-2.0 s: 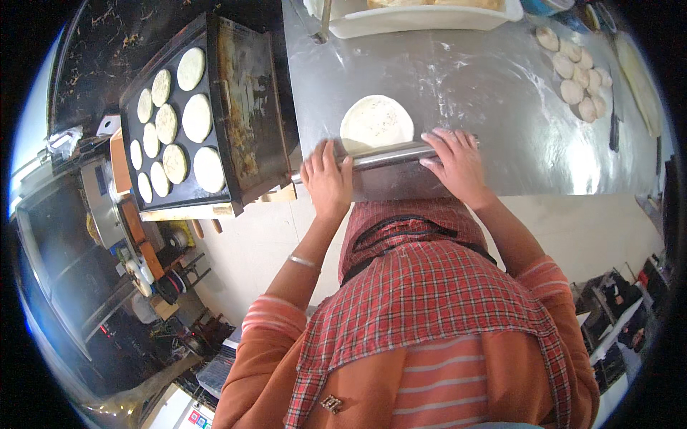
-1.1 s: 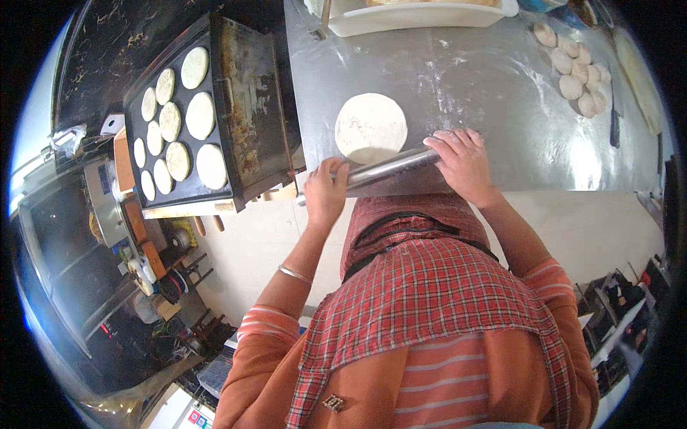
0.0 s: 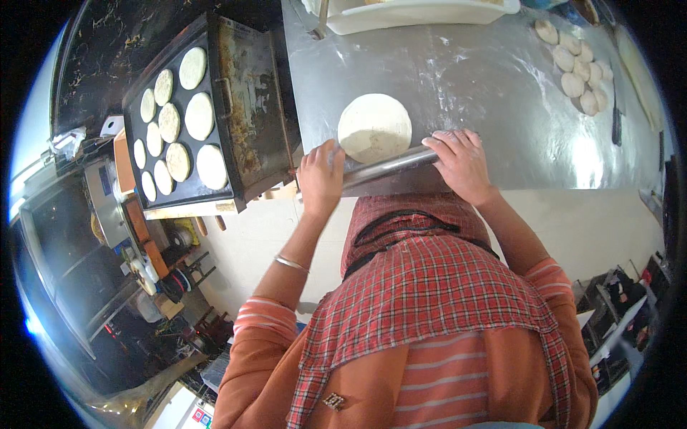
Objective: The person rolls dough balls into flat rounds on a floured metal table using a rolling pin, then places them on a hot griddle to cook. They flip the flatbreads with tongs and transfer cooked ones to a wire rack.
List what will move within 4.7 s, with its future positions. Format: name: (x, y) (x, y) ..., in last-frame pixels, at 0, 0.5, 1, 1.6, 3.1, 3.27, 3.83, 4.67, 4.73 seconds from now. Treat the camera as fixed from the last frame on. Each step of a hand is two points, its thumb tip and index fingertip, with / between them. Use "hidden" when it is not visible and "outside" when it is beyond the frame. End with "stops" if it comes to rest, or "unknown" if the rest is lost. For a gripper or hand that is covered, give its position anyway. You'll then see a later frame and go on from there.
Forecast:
steel rolling pin: (386, 166) (369, 119) (379, 42) stops
metal tongs: (322, 17) (322, 17) (322, 17) (322, 17) (322, 17) (322, 17) (322, 17) (226, 130) (211, 135)
pale dough round: (375, 129) (376, 119) (375, 118) (309, 136) (136, 116) stops
left hand: (343, 150)/(333, 143) (329, 110)/(300, 94) (372, 110)/(360, 99) (247, 154)/(264, 134) (173, 112)/(159, 109) (170, 94)/(157, 93) (163, 133)/(147, 128) (228, 207)/(227, 211) (231, 208)/(230, 213)
right hand: (435, 160)/(430, 142) (422, 118)/(419, 93) (427, 77)/(425, 47) (287, 140)/(284, 126) (385, 77)/(377, 59) (410, 104)/(401, 84) (425, 3)/(429, 16) (196, 183)/(220, 129) (187, 189)/(212, 148)

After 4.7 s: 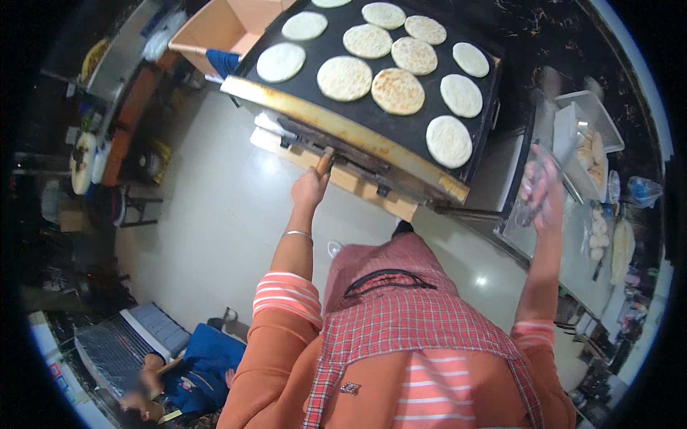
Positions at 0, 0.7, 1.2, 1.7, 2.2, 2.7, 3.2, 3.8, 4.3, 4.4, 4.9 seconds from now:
metal tongs: (553, 150) (451, 158) (378, 198) (415, 149) (393, 123) (397, 191) (346, 171) (232, 120) (342, 91) (352, 90) (440, 94)
wire rack with wooden handle: (333, 148) (304, 211) (301, 205) (304, 204) (302, 207) (297, 211) (305, 200) (290, 207) (302, 209) (305, 204) (311, 203)
browned flatbread: (397, 91) (397, 91) (320, 147) (320, 125) stops
browned flatbread: (345, 78) (345, 78) (345, 78) (345, 78) (329, 67) (332, 172) (327, 180) stops
left hand: (328, 179)/(315, 183) (267, 291)/(256, 293) (271, 277)/(260, 281) (271, 277)/(260, 280) (270, 277)/(260, 281) (268, 268)/(261, 275) (273, 268)/(261, 270) (265, 271)/(254, 274) (268, 274)/(257, 275) (269, 275)/(257, 277) (271, 277)/(261, 280)
right hand: (549, 162)/(532, 149) (447, 147)/(443, 175) (380, 202)/(381, 226) (407, 145)/(403, 178) (383, 130)/(391, 152) (396, 220)/(418, 208) (366, 207)/(395, 180) (291, 280)/(274, 254) (344, 134)/(368, 98) (369, 125)/(399, 116) (433, 85)/(431, 106)

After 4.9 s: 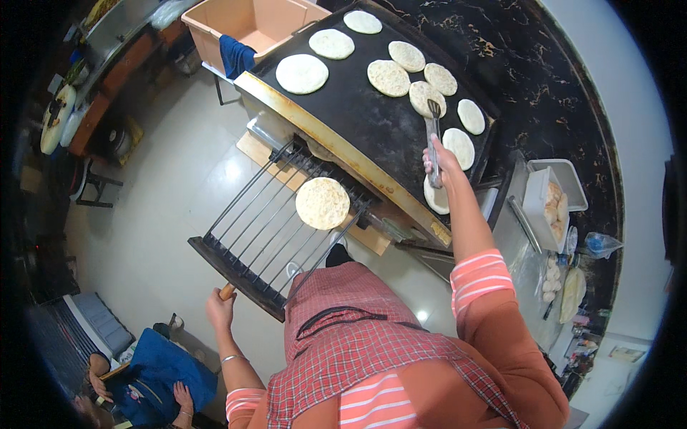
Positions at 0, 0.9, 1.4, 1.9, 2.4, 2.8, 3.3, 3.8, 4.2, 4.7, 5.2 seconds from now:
metal tongs: (434, 142) (348, 257) (373, 253) (336, 249) (412, 117) (371, 211) (345, 256) (443, 123) (432, 135) (346, 229) (416, 97)
wire rack with wooden handle: (284, 223) (292, 223) (293, 223) (293, 222) (290, 230) (285, 236) (286, 229) (276, 228) (308, 203) (310, 199) (299, 211)
browned flatbread: (427, 100) (292, 225) (322, 211) (299, 172) (299, 172) (299, 172) (299, 172) (302, 164) hidden hidden hidden
browned flatbread: (389, 77) (389, 77) (389, 77) (389, 77) (390, 73) (315, 195) (318, 220) (331, 206) hidden hidden hidden
browned flatbread: (440, 78) (440, 78) (440, 78) (440, 78) (440, 78) (440, 78) (440, 78) (434, 75) (406, 81) (297, 169) (293, 182)
left hand: (234, 294)/(223, 296) (243, 286)/(232, 290) (240, 286)/(230, 290) (238, 292)/(226, 293) (234, 298)/(224, 300) (235, 295)/(225, 297) (234, 295)/(222, 296) (244, 290)/(231, 292) (285, 254)/(272, 254) (282, 255)/(270, 255) (275, 263)/(264, 263)
right hand: (433, 133)/(426, 152) (357, 269)/(366, 279) (379, 256)/(383, 272) (348, 240)/(345, 266) (408, 111)/(408, 130) (390, 230)/(404, 234) (357, 275)/(376, 255) (446, 115)/(436, 136) (431, 147)/(426, 167) (352, 226)/(352, 255) (415, 91)/(411, 112)

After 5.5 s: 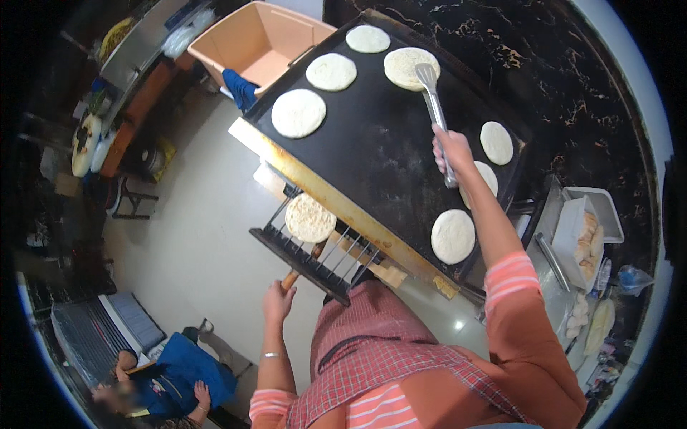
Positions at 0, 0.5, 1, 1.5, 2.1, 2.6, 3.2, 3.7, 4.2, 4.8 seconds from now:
metal tongs: (438, 123) (385, 271) (330, 276) (359, 296) (399, 275) (571, 238) (563, 226) stops
wire rack with wooden handle: (318, 242) (325, 231) (325, 237) (321, 234) (324, 213) (342, 228) hidden hidden hidden hidden
browned flatbread: (411, 69) (338, 252) (330, 266) (330, 266) (360, 220) hidden hidden hidden hidden hidden
pale dough round: (453, 236) (453, 236) (453, 236) (453, 236) (453, 236) (453, 236) (411, 205) (384, 174) stops
pale dough round: (483, 182) (483, 182) (483, 182) (483, 182) (483, 182) (483, 182) (483, 182) (460, 171) (440, 135) (440, 135)
pale dough round: (496, 143) (496, 143) (496, 143) (496, 143) (496, 143) (496, 143) (496, 143) (496, 143) (488, 133) (530, 135)
left hand: (295, 288)/(281, 288) (293, 290)/(279, 289) (287, 295)/(273, 294) (287, 296)/(274, 295) (300, 248)/(296, 242) (336, 201)/(315, 186) (414, 169)/(387, 147) (466, 160)/(453, 132) (486, 130)/(477, 107) (525, 201)/(533, 172)
right hand: (432, 127)/(436, 146) (396, 295)/(417, 289) (340, 291)/(357, 275) (366, 308)/(385, 297) (406, 305)/(427, 297) (564, 254)/(571, 255) (577, 304)/(584, 294) (559, 321)/(563, 311) (546, 332)/(548, 325) (546, 323)/(546, 319)

